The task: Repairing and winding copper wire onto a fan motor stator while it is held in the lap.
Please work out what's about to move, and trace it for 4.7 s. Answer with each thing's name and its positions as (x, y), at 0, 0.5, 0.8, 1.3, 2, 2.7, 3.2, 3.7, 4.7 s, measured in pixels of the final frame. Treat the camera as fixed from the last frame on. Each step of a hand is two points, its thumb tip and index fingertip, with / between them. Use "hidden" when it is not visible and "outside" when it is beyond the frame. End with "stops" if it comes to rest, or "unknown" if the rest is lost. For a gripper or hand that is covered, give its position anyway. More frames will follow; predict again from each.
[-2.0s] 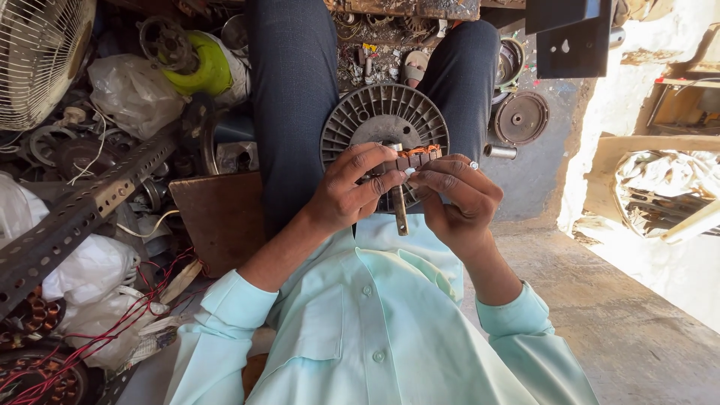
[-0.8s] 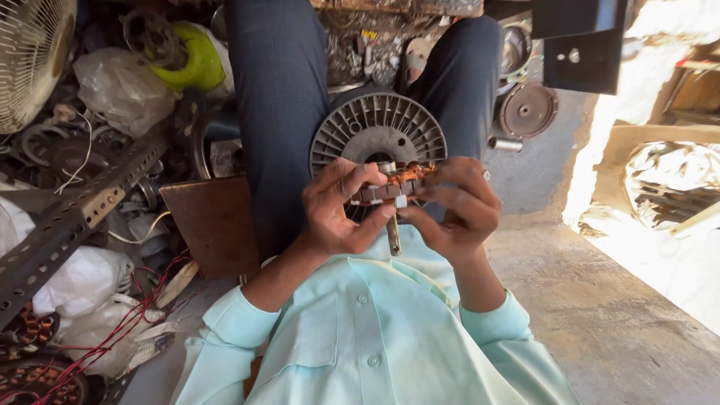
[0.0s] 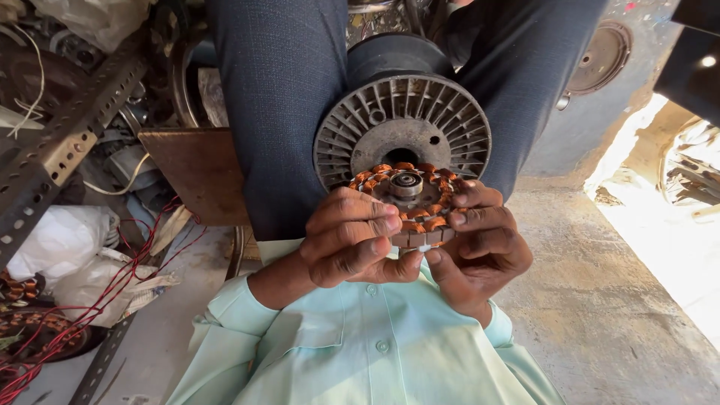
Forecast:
copper-wound fan stator with shaft: (406, 205) (407, 197) (416, 210) (426, 206) (423, 175) (424, 177) (390, 170) (426, 169) (414, 199)
small white insulation paper piece: hidden hidden hidden hidden hidden hidden hidden (489, 359) (439, 233)
left hand: (421, 253)/(384, 236) (422, 241)/(403, 226) (412, 243)/(403, 205) (422, 245)/(417, 224) (427, 222)/(430, 215) (419, 219)/(415, 206) (359, 204)/(346, 188) (382, 246)/(378, 209) (408, 224)/(417, 224)
right hand: (429, 254)/(463, 257) (434, 243)/(469, 249) (418, 251)/(451, 260) outside outside outside outside (483, 363)/(489, 358) (446, 236)/(448, 240)

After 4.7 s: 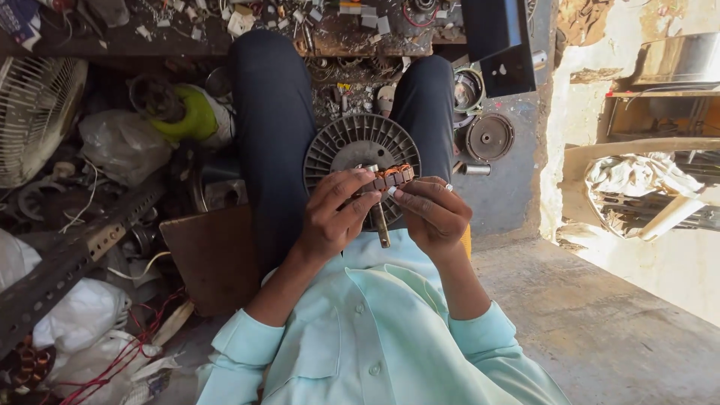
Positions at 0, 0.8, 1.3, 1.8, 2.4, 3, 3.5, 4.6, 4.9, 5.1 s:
copper-wound fan stator with shaft: (374, 182) (376, 183) (373, 185) (372, 183) (379, 167) (367, 155) (387, 126) (386, 121) (385, 118) (385, 126)
small white insulation paper piece: (393, 191) (395, 197) (391, 198) (389, 195) (389, 178) (400, 159) hidden hidden hidden hidden
left hand: (374, 197)/(378, 192) (375, 203)/(384, 196) (375, 204)/(382, 198) (374, 201)/(382, 196) (367, 182)/(378, 176) (365, 172)/(369, 165) (372, 143)/(383, 135) (364, 135)/(378, 129) (363, 135)/(378, 129) (357, 139)/(372, 135)
right hand: (400, 196)/(397, 189) (398, 196)/(400, 194) (404, 201)/(399, 199) (393, 191)/(397, 194) (409, 181)/(402, 185) (404, 166)/(406, 161) (435, 139)/(430, 135) (409, 154)/(414, 148) (405, 156)/(406, 150) (402, 162)/(403, 158)

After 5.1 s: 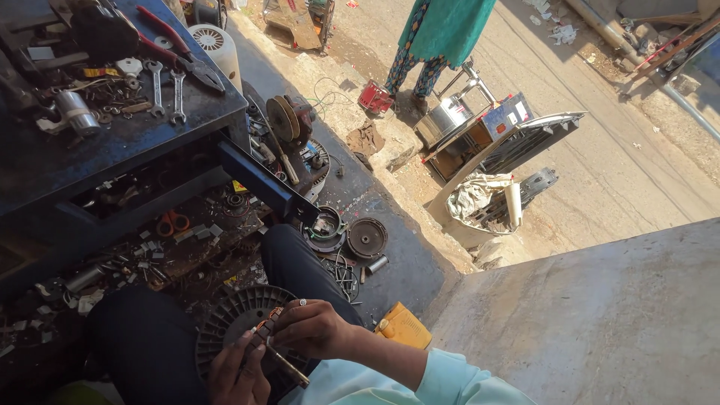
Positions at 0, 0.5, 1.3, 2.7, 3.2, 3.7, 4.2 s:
copper-wound fan stator with shaft: (263, 331) (266, 339) (259, 352) (258, 359) (252, 366) (246, 369) (252, 381)
small white insulation paper piece: hidden hidden (270, 353) (275, 358) (270, 361) (263, 364) (269, 372)
left hand: (255, 355)/(262, 343) (255, 368)/(260, 353) (262, 368)/(266, 357) (261, 372)/(263, 362) (258, 379)/(260, 365) (256, 379)/(258, 371) (265, 392)/(264, 375)
right hand: (278, 344)/(274, 341) (275, 352)/(272, 349) (278, 353)/(274, 350) (285, 352)/(282, 354) (277, 359)/(273, 356) (276, 357)/(270, 357) (287, 363)/(282, 367)

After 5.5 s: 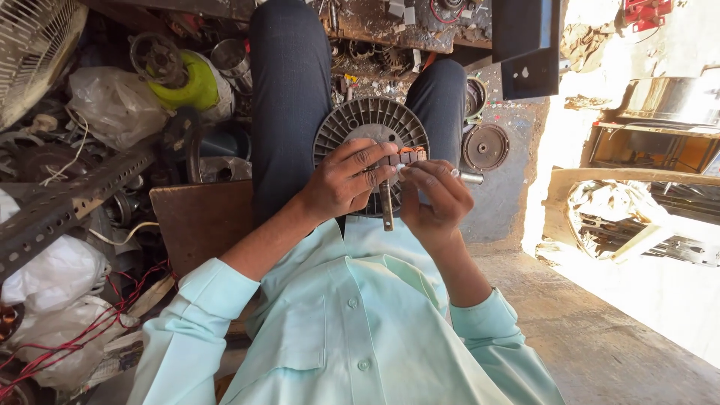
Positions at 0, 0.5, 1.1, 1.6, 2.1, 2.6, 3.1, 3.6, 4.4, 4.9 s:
copper-wound fan stator with shaft: (385, 161) (384, 161) (377, 155) (379, 148) (382, 147) (390, 137) (374, 127) (389, 117) (407, 95) (410, 95)
left hand: (383, 175)/(393, 170) (379, 165)/(379, 127) (390, 181)/(366, 117) (397, 179)/(370, 128) (401, 174)/(386, 145) (371, 15)/outside unknown
right hand: (409, 174)/(405, 170) (403, 177)/(400, 172) (401, 188)/(416, 180) (402, 185)/(418, 183) (404, 175)/(420, 181) (416, 149)/(430, 143) (407, 132)/(417, 123) (416, 124)/(428, 111) (437, 102)/(448, 90) (446, 101)/(449, 92)

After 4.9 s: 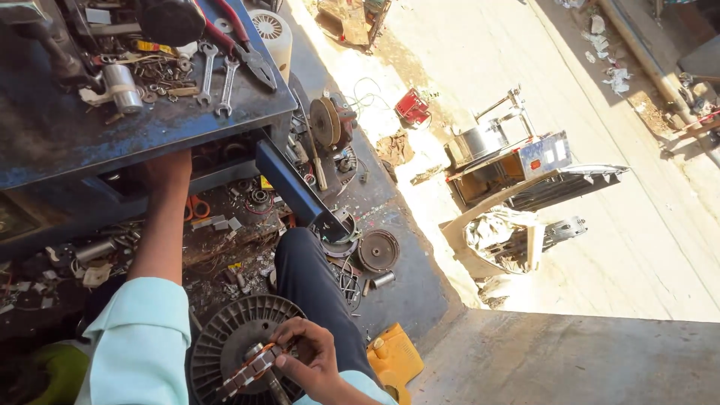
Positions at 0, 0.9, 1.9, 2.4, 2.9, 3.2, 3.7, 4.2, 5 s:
copper-wound fan stator with shaft: (250, 370) (250, 388) (262, 391) (262, 393) (258, 392) (257, 386) (253, 382) (255, 373) (255, 373)
small white insulation paper piece: hidden hidden hidden hidden (260, 236) (265, 237) (271, 244) (350, 366) (316, 372)
left hand: (180, 125)/(163, 122) (271, 400)/(248, 362) outside/(260, 385) outside/(252, 388) outside/(240, 393) outside/(225, 394) outside/(214, 402) outside outside
right hand: (280, 356)/(283, 343) (268, 383)/(277, 368) (237, 250)/(231, 246) (237, 245)/(234, 243) (258, 239)/(255, 232) (261, 240)/(265, 237) (265, 246)/(267, 241) (322, 382)/(339, 372) outside

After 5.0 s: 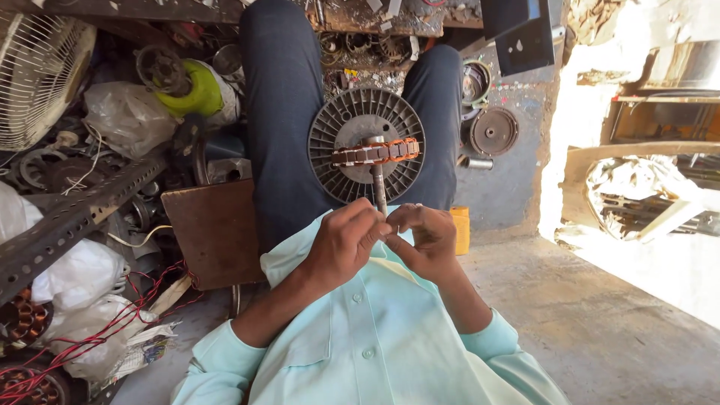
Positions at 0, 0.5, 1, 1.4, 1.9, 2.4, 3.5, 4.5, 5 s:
copper-wound fan stator with shaft: (376, 152) (384, 165) (387, 161) (388, 150) (381, 136) (374, 143) (371, 127) (385, 133) (385, 130)
small white insulation paper piece: (430, 187) (408, 177) (396, 184) (404, 173) (395, 166) (392, 166) (391, 171) hidden hidden
left hand: (391, 226)/(379, 225) (382, 182)/(387, 179) (377, 183)/(388, 178) (384, 183)/(389, 179) (390, 183)/(393, 176) (386, 182)/(391, 177) (393, 181)/(356, 136) (374, 173)/(353, 128) (385, 177)/(374, 147)
right hand: (382, 236)/(399, 228) (413, 178)/(416, 179) (411, 188)/(406, 182) (410, 176)/(411, 175) (399, 168)/(403, 163) (395, 169)/(395, 167) (397, 180)/(430, 183) (420, 77)/(425, 68) (405, 31)/(405, 25)

